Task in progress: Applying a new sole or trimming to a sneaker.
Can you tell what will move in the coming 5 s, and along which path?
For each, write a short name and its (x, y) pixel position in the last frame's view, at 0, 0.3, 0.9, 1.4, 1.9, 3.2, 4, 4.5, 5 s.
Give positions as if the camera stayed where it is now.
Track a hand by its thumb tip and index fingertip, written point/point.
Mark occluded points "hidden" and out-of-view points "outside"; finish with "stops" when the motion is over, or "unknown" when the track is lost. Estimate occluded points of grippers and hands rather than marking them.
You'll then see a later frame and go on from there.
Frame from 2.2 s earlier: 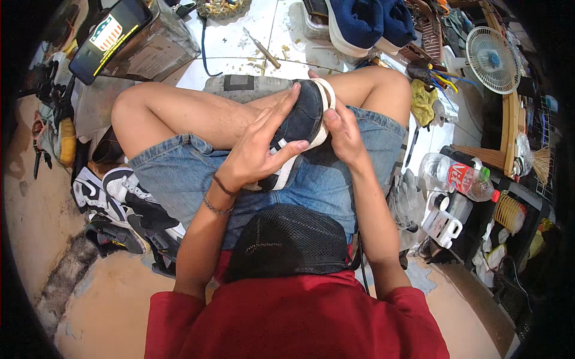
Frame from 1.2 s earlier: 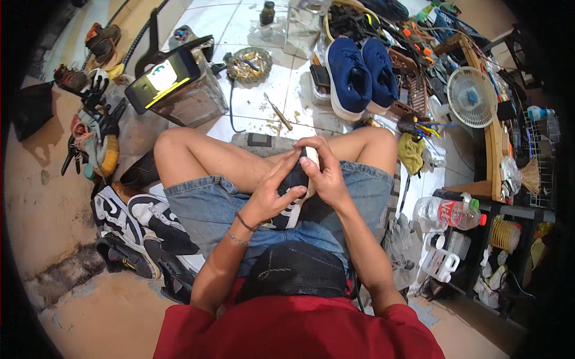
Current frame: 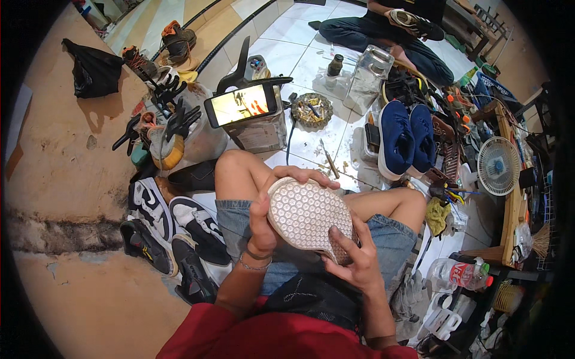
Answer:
black sneaker with white stripes: (310, 220) (310, 221) (310, 208) (305, 209) (293, 225) (337, 246) (327, 250) (325, 254) (330, 260)
left hand: (266, 196)/(303, 179) (262, 195)/(302, 179) (259, 153)/(279, 154) (283, 159)/(290, 154) (309, 208)/(292, 179) (354, 257)/(348, 223) (318, 265)/(323, 241) (323, 265)/(314, 236) (303, 265)/(313, 239)
right hand: (325, 259)/(328, 229) (325, 261)/(327, 234) (326, 248)/(336, 209) (322, 251)/(335, 215) (320, 217)/(326, 205) (362, 246)/(369, 233) (372, 244)/(377, 230) (347, 244)/(350, 235) (361, 252)/(363, 247)

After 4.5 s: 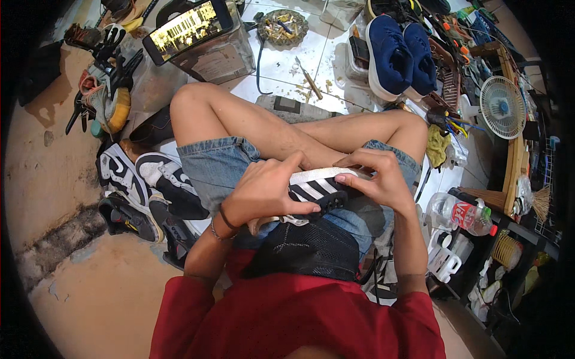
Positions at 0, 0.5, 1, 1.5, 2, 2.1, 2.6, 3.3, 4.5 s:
black sneaker with white stripes: (314, 193) (321, 201) (323, 201) (322, 199) (313, 164) (313, 157) (277, 140) (302, 159) (307, 160)
cream rubber sole strip: hidden hidden hidden hidden hidden hidden (299, 189) (316, 200) (383, 158)
left hand: (314, 207)/(298, 172) (289, 210)/(297, 175) (287, 206)/(299, 176) (286, 206)/(297, 176) (264, 189)/(259, 146) (262, 186)/(258, 142) (242, 174)/(280, 169) (251, 180)/(282, 173) (270, 179)/(303, 180)
right hand: (341, 180)/(343, 168) (358, 188)/(360, 181) (355, 183)/(359, 178) (351, 178)/(354, 173) (365, 183)/(372, 162) (363, 178)/(375, 155) (307, 186)/(326, 120) (338, 196)/(326, 191) (399, 153)/(394, 143)

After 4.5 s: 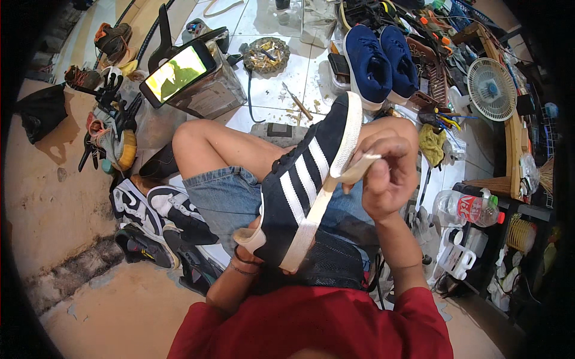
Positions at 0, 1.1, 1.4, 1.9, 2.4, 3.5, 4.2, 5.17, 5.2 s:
black sneaker with white stripes: (301, 180) (265, 163) (255, 157) (251, 187) (254, 247) (227, 218) (228, 214) stops
cream rubber sole strip: (356, 169) (326, 143) (317, 126) (358, 143) (319, 156) (257, 155) (259, 152) (264, 147) (263, 147)
left hand: (269, 202)/(300, 199) (256, 199)/(293, 193) (244, 194)/(283, 183) (236, 206)/(248, 187) (239, 276)/(219, 209) (156, 181)/(178, 155) (157, 171)/(179, 143) (162, 167)/(187, 141) (162, 167)/(187, 141)
right hand: (371, 162)/(366, 153) (379, 131)/(386, 114) (329, 163)/(335, 133) (298, 189)/(298, 177) (280, 215)/(279, 203) (269, 232)/(268, 207) (285, 233)/(275, 208) (293, 226)/(280, 205) (293, 226)/(280, 205)

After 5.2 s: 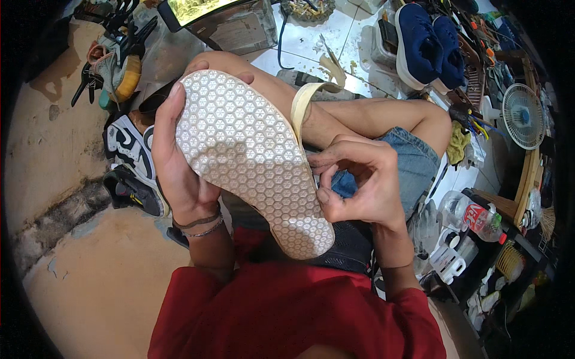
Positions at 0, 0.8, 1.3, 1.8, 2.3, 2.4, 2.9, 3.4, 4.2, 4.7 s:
black sneaker with white stripes: (253, 162) (255, 161) (261, 158) (264, 155) (242, 179) (241, 188) (263, 208) (274, 193) (219, 161) (214, 155)
cream rubber sole strip: (307, 91) (307, 88) (310, 90) (314, 86) (388, 192) (387, 198) (426, 168) (407, 158) (390, 135) (399, 131)
left hand: (170, 93)/(210, 64) (174, 93)/(210, 66) (182, 91)/(217, 67) (182, 94)/(218, 68) (138, 189)/(149, 124) (147, 227)/(142, 169) (233, 321)/(208, 315) (250, 303)/(221, 307) (99, 233)/(81, 198) (97, 206)/(82, 171)
right hand: (323, 193)/(313, 164) (317, 197)/(313, 167) (325, 185)/(317, 159) (314, 157)/(300, 114) (340, 241)/(338, 173) (330, 238)/(329, 184) (371, 213)/(357, 170) (363, 165)/(358, 166) (434, 125)/(419, 121) (458, 126)/(448, 119)

